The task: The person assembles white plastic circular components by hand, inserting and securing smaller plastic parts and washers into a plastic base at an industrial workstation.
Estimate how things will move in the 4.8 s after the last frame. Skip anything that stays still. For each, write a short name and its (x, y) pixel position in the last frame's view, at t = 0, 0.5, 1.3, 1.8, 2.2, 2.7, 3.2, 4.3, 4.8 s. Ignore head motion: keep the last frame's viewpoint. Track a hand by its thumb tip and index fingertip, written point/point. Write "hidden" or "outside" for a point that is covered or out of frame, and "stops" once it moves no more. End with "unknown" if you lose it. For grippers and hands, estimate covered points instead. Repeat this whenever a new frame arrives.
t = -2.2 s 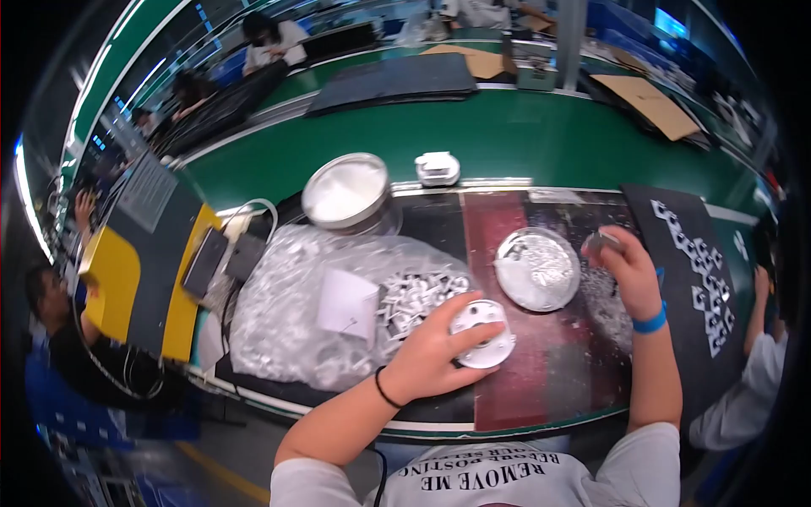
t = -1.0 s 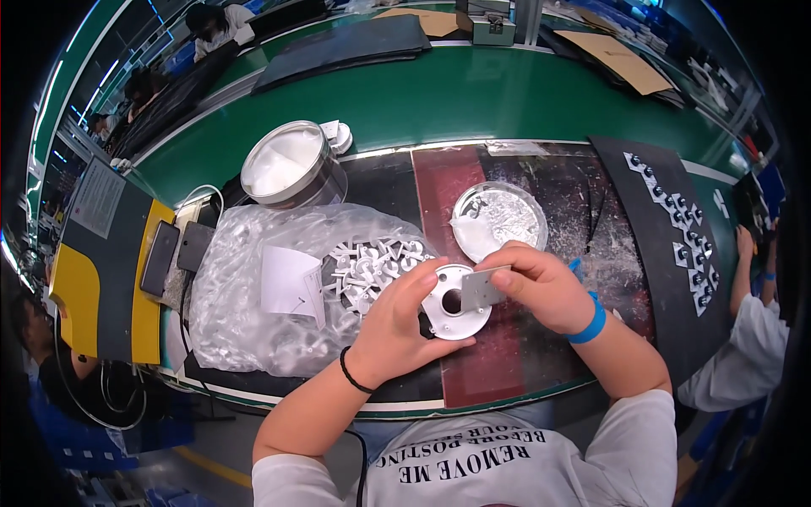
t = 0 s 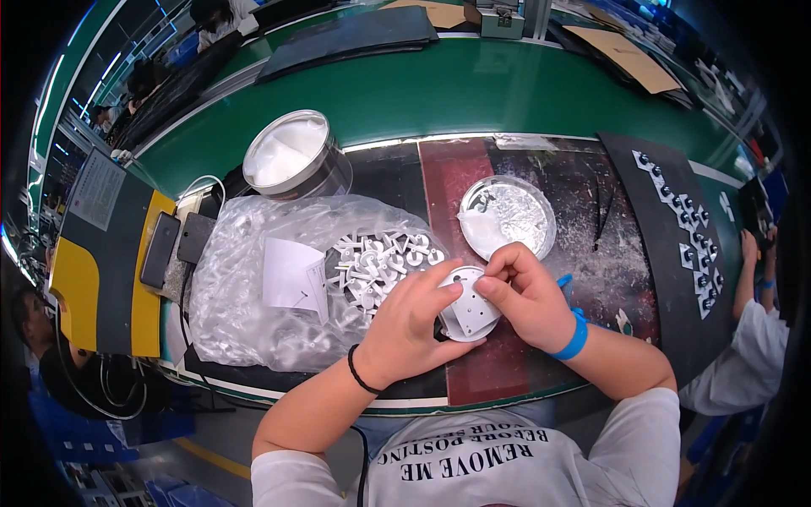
white round plastic base: (466, 304) (466, 309) (462, 313) (464, 313) (464, 314) (461, 320) (372, 247) (406, 271) (407, 273)
small square plate with lens: (471, 309) (469, 316) (467, 320) (467, 316) (468, 316) (467, 328) (370, 243) (406, 269) (406, 270)
white plastic pin with round head: hidden hidden hidden hidden hidden hidden (416, 279) (514, 236) (513, 239)
left hand: (475, 338)/(465, 285) (472, 342)/(475, 307) (469, 349)/(478, 312) (471, 350)/(479, 306) (472, 351)/(478, 312) (465, 356)/(476, 323) (408, 281)/(343, 245) (427, 308)/(393, 265) (427, 314)/(396, 267)
right hand: (481, 286)/(483, 275) (480, 294)/(487, 281) (481, 313)/(458, 279) (480, 304)/(460, 284) (480, 310)/(462, 286) (482, 307)/(458, 282) (440, 302)/(418, 287) (525, 242)/(524, 232) (522, 247)/(520, 242)

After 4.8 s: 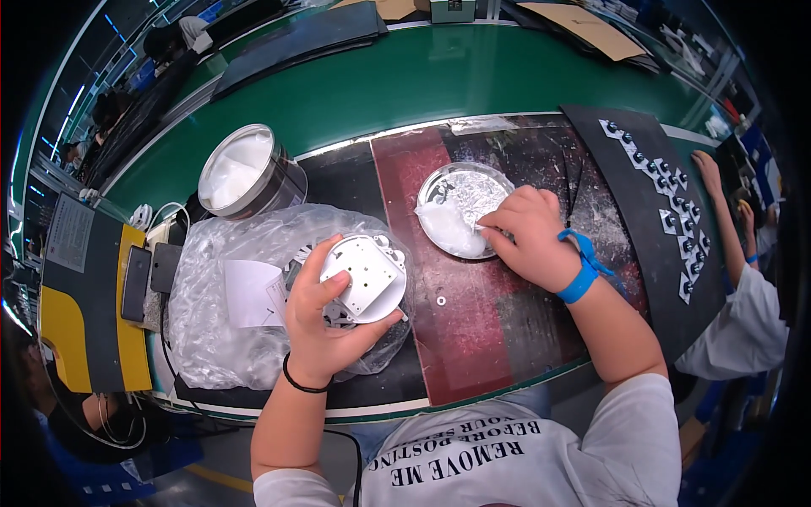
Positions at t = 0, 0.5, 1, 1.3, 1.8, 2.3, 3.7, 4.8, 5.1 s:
white round plastic base: (365, 279) (365, 279) (385, 292) (440, 316) (440, 322) (427, 322) (468, 83) stops
small square plate with lens: (364, 276) (365, 278) (387, 289) (445, 316) (444, 326) (431, 325) (470, 73) stops
white plastic pin with round head: (478, 227) (478, 228) (478, 239) (455, 252) (446, 281) (412, 302) (474, 56) stops
left hand: (395, 317)/(350, 275) (397, 318)/(350, 278) (413, 327)/(377, 282) (455, 351)/(441, 303) (456, 354)/(446, 307) (448, 340)/(432, 296) (390, 297)/(386, 275) (356, 275)/(346, 258) (355, 277)/(346, 258)
right hand: (488, 234)/(487, 229) (490, 235)/(487, 228) (488, 240)/(477, 242) (463, 270)/(441, 250) (449, 291)/(437, 265) (450, 311)/(440, 251) (504, 145)/(502, 137) (634, 137)/(591, 121) (644, 138)/(601, 120)

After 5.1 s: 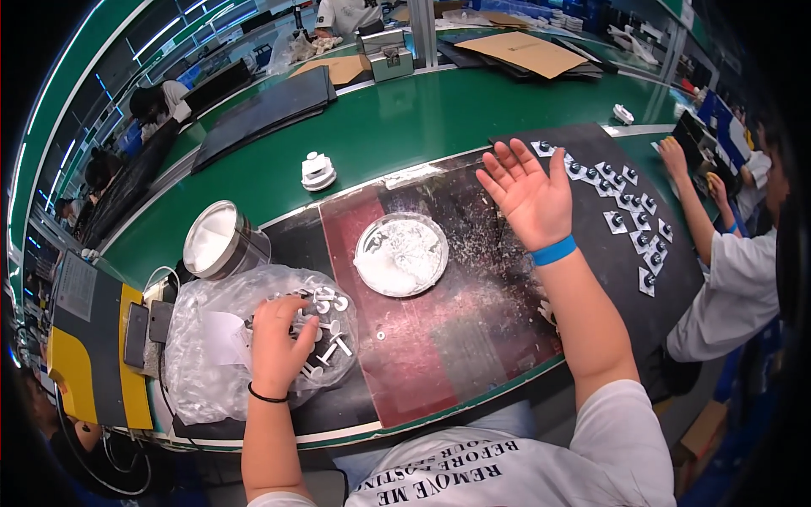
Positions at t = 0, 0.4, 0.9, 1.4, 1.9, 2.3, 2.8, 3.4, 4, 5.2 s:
right hand: (560, 149)/(510, 146) (530, 154)/(497, 158) (465, 175)/(470, 156) (454, 184)/(468, 164) (452, 197)/(471, 169) (461, 185)/(477, 161) (473, 184)/(480, 169) (520, 161)/(506, 189) (533, 152)/(526, 183) (535, 158)/(532, 178)

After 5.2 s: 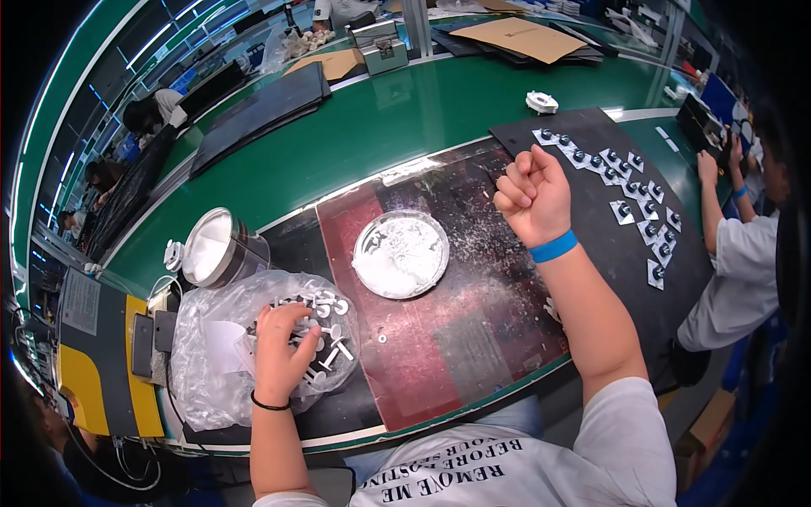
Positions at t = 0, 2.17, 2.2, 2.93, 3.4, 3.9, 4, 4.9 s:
white round plastic base: (541, 103) (541, 103) (541, 103) (541, 103) (428, 121) (307, 357) (313, 362) (320, 362)
left hand: (316, 332)/(307, 315) (312, 334)/(304, 317) (312, 334)/(304, 316) (321, 333)/(308, 313) (323, 330)/(311, 313) (385, 386)/(348, 345) (382, 385)/(355, 345) (359, 372)/(340, 332)
right hand: (534, 148)/(531, 170) (490, 177)/(494, 202) (509, 164)/(510, 188) (453, 173)/(450, 166) (434, 138)/(441, 121) (351, 328)/(340, 339) (346, 329)/(340, 346) (605, 204)/(626, 189)

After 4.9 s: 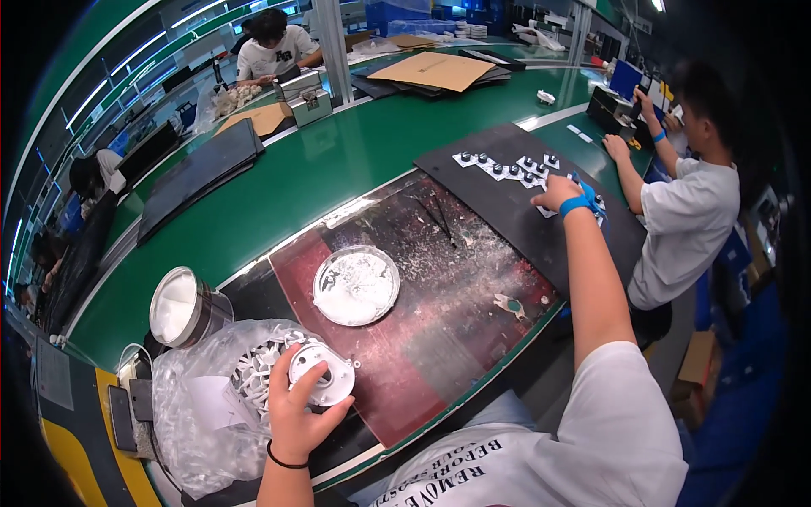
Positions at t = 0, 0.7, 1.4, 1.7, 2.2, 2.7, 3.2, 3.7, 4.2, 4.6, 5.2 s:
small square plate with lens: (546, 208) (379, 269) (317, 358) (313, 351) (322, 358) (322, 368) (324, 375) (328, 377) (323, 377) (326, 377) (320, 381)
left hand: (346, 400)/(321, 364) (353, 397)/(297, 351) (358, 390)/(300, 341) (358, 388)/(300, 339) (360, 390)/(307, 340) (364, 382)/(319, 362) (369, 391)/(334, 375) (376, 396)/(338, 369) (366, 394)/(329, 373) (368, 396)/(332, 369) (363, 400)/(324, 369)
right hand: (532, 205)/(549, 187) (405, 283)/(388, 235) (357, 369)/(343, 331) (351, 357)/(346, 326) (340, 338)/(338, 327) (335, 347)/(328, 326) (339, 361)/(329, 337) (341, 367)/(329, 336) (336, 363)/(319, 349) (336, 361)/(323, 350) (337, 376)/(318, 356)

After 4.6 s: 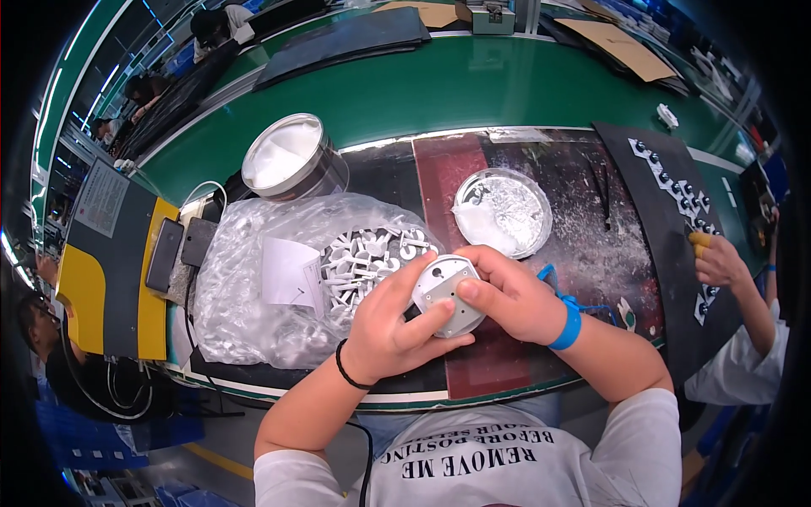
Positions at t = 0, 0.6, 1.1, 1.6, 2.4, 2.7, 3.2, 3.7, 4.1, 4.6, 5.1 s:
white round plastic base: (447, 295) (440, 297) (442, 295) (357, 242) (387, 256) (384, 258) (391, 262) (398, 265) (403, 268) (464, 310) (462, 306)
small square plate with lens: (454, 304) (441, 305) (444, 303) (351, 234) (384, 251) (381, 254) (389, 258) (398, 263) (404, 266) (470, 309) (469, 307)
white plastic pin with round head: hidden hidden hidden hidden hidden (480, 227) (506, 218) (500, 224) (500, 226) (464, 250) (468, 246)
left hand: (465, 337)/(461, 297) (454, 338)/(447, 291) (457, 334)/(444, 288) (386, 286)/(327, 233) (412, 294)/(372, 244) (408, 296)/(368, 245) unknown
right hand: (460, 287)/(443, 265) (452, 304)/(435, 270) (444, 300)/(435, 264) (431, 323)/(410, 298) (445, 307)/(423, 291) (497, 246)/(486, 231) (516, 223)/(515, 215) (512, 230)/(506, 222) (509, 231)/(502, 221) (467, 264)/(448, 252) (469, 261)/(450, 252)

